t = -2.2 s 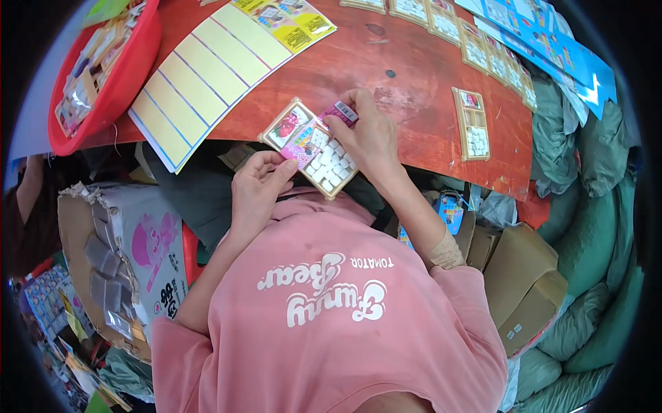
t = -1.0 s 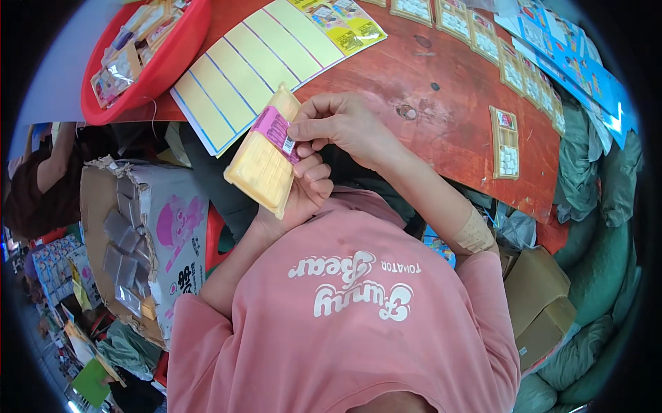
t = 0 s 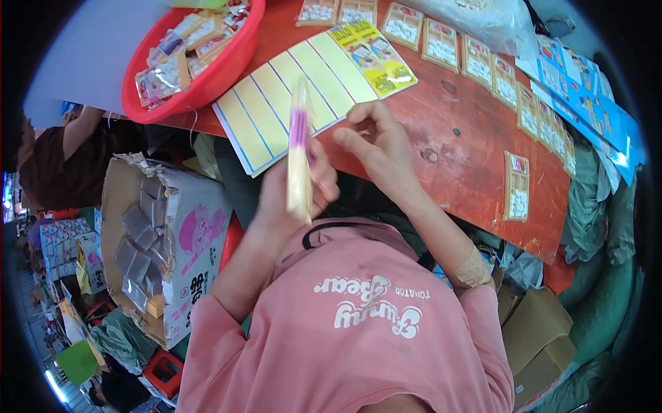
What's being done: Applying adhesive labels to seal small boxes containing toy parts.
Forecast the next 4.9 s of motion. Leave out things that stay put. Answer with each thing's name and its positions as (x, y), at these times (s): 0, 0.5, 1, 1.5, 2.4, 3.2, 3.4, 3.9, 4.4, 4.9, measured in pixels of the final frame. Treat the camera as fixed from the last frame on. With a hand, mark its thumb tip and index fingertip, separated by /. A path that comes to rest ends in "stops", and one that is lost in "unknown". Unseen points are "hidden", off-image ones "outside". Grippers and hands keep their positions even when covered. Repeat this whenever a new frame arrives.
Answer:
label sheets with yellow backing: (313, 91) (313, 91) (335, 134) (334, 135) (320, 96) stops
small tan box of toy parts: (516, 187) (516, 187) (516, 187) (516, 187) (497, 187) (458, 174) (458, 174) (458, 174) (373, 179) (349, 177)
yellow adhesive label: (362, 58) (362, 58) (391, 128) (390, 133) (526, 155) (484, 186) (461, 166) (445, 164) (361, 174) (353, 172)
left hand: (283, 139)/(311, 143) (263, 51)/(267, 46) (361, 82)/(353, 79) (364, 82)/(356, 81) (469, 186)/(481, 171) (456, 154)/(459, 125) (446, 160)/(445, 147) (432, 156)/(428, 145) (338, 174)/(332, 173) (328, 178)/(336, 177)
right hand: (337, 134)/(351, 123) (360, 134)/(363, 124) (397, 93)/(394, 80) (394, 101)/(385, 84) (505, 177)/(523, 164) (509, 196)/(523, 191) (502, 169)/(512, 165) (474, 165)/(488, 164) (396, 162)/(415, 153) (377, 160)/(393, 149)

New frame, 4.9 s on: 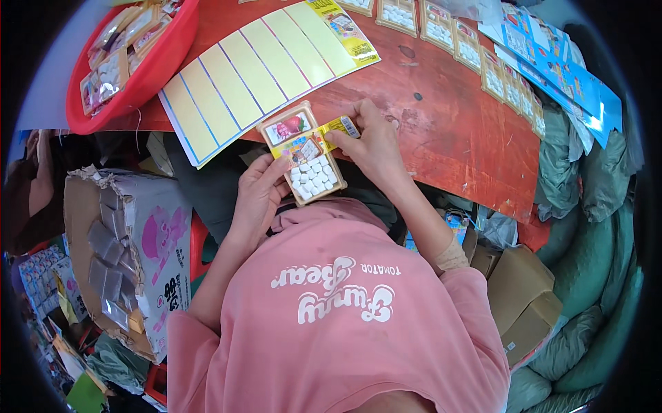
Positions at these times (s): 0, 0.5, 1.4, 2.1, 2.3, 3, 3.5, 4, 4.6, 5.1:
label sheets with yellow backing: (264, 72) (264, 72) (264, 72) (265, 76) (270, 73) (291, 126) (290, 119) (221, 122) (208, 37) (119, 74)
small tan box of toy parts: (303, 154) (270, 152) (252, 152) (126, 19) (147, 23) (147, 23) (147, 23) (147, 23) hidden hidden
yellow adhesive label: (308, 148) (280, 134) (260, 135) (130, 14) (144, 25) (144, 25) (144, 25) (144, 25) hidden hidden
yellow adhesive label: (342, 26) (342, 26) (342, 26) (342, 26) (342, 26) (369, 88) (376, 87) (467, 102) (470, 109) (456, 101)
left hand: (281, 157)/(290, 155) (260, 152)/(279, 150) (266, 151)/(278, 159) (93, 40)/(120, 20) (210, 37)/(218, 30) (319, 55)/(310, 53) (317, 48)/(308, 49) (220, 51)/(213, 54) unknown
right hand: (332, 132)/(349, 118) (295, 125)/(294, 128) (278, 132)/(293, 114) (312, 74)/(315, 63) (297, 36)/(290, 20) (359, 57)/(348, 38) (383, 72)/(383, 58) (490, 127)/(496, 130) (488, 127)/(498, 126) (464, 114)/(476, 113)

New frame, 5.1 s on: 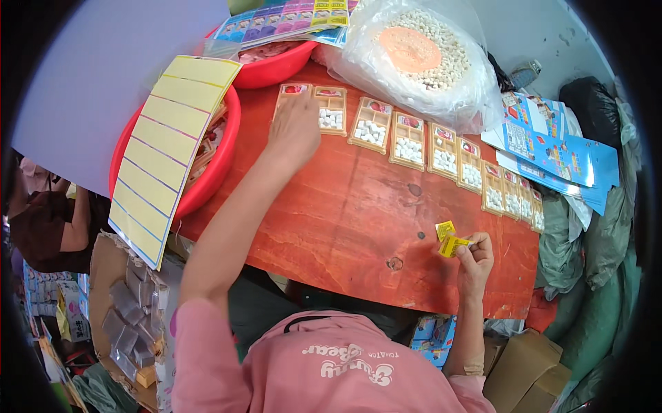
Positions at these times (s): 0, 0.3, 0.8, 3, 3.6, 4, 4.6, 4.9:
yellow adhesive label: (450, 241) (444, 251) (443, 259) (290, 278) (289, 280) (275, 279) (263, 276) (264, 269)
small tan box of toy parts: (291, 101) (294, 112) (293, 180) (286, 278) (287, 282) (276, 285) (258, 285) (256, 278)
left hand: (300, 108)/(302, 95) (304, 88)/(300, 85) (304, 151)/(296, 145) (272, 278)/(264, 274) (271, 277)/(276, 269) (259, 280)/(277, 272) (259, 280)/(285, 279) (260, 275)/(281, 278)
right hand: (458, 247)/(469, 242) (459, 260)/(471, 255) (457, 262)/(470, 256) (309, 265)/(326, 254) (309, 263)/(323, 254) (283, 270)/(283, 268) (274, 272)/(279, 270) (276, 267)/(286, 266)

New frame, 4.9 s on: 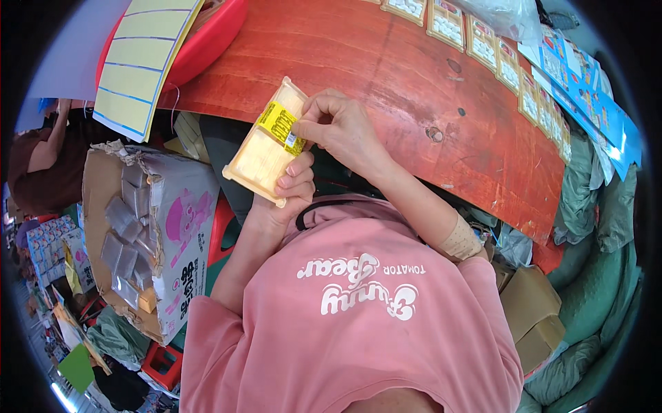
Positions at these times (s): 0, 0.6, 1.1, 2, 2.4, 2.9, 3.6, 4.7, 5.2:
label sheets with yellow backing: (140, 62) (168, 9) outside (381, 156) (395, 164) (403, 175) (412, 180) (471, 137) (464, 137)
yellow adhesive label: (282, 127) (106, 26) (116, 17) hidden hidden hidden hidden hidden hidden
small tan box of toy parts: (271, 142) (110, 25) (124, 12) hidden hidden hidden hidden hidden hidden
yellow adhesive label: hidden hidden hidden (297, 154) (317, 158) (326, 164) (334, 165) (555, 255) (472, 178)
left hand: (275, 140)/(303, 141) (80, 48)/(95, 31) (139, 13)/(141, 15) (288, 115)/(290, 108) (313, 113)/(309, 118) (330, 118)/(327, 115) (335, 105)/(332, 123) (374, 67)/(369, 84) outside
right hand: (297, 129)/(308, 128) outside outside (346, 196)/(353, 179) (326, 110)/(320, 96) (344, 114)/(341, 102) (358, 116)/(352, 104) (584, 225)/(580, 225) (532, 162)/(538, 167)

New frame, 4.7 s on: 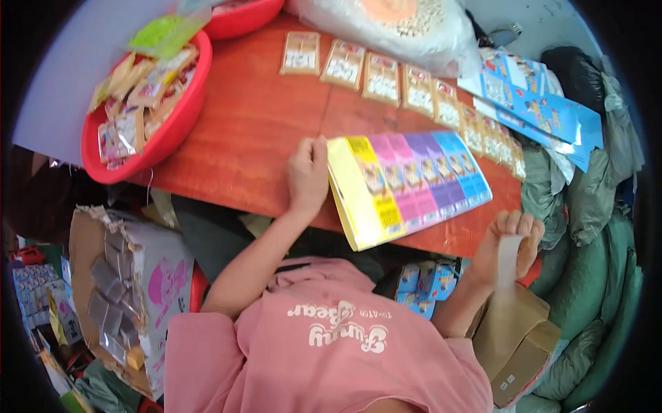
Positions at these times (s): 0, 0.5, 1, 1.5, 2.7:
small tan box of toy parts: (300, 54) (300, 54) (281, 114) (260, 197) (264, 197)
yellow adhesive label: (506, 274) (410, 225) (403, 199) (297, 253) (263, 181)
left hand: (316, 138)/(314, 153) (300, 57)/(299, 47) (296, 120)/(284, 99) (253, 207)/(236, 181) (229, 186)/(216, 165)
right hand: (532, 237)/(529, 239) (467, 196)/(477, 197) (426, 199)/(443, 184) (303, 246)/(315, 206) (296, 175)/(312, 165)

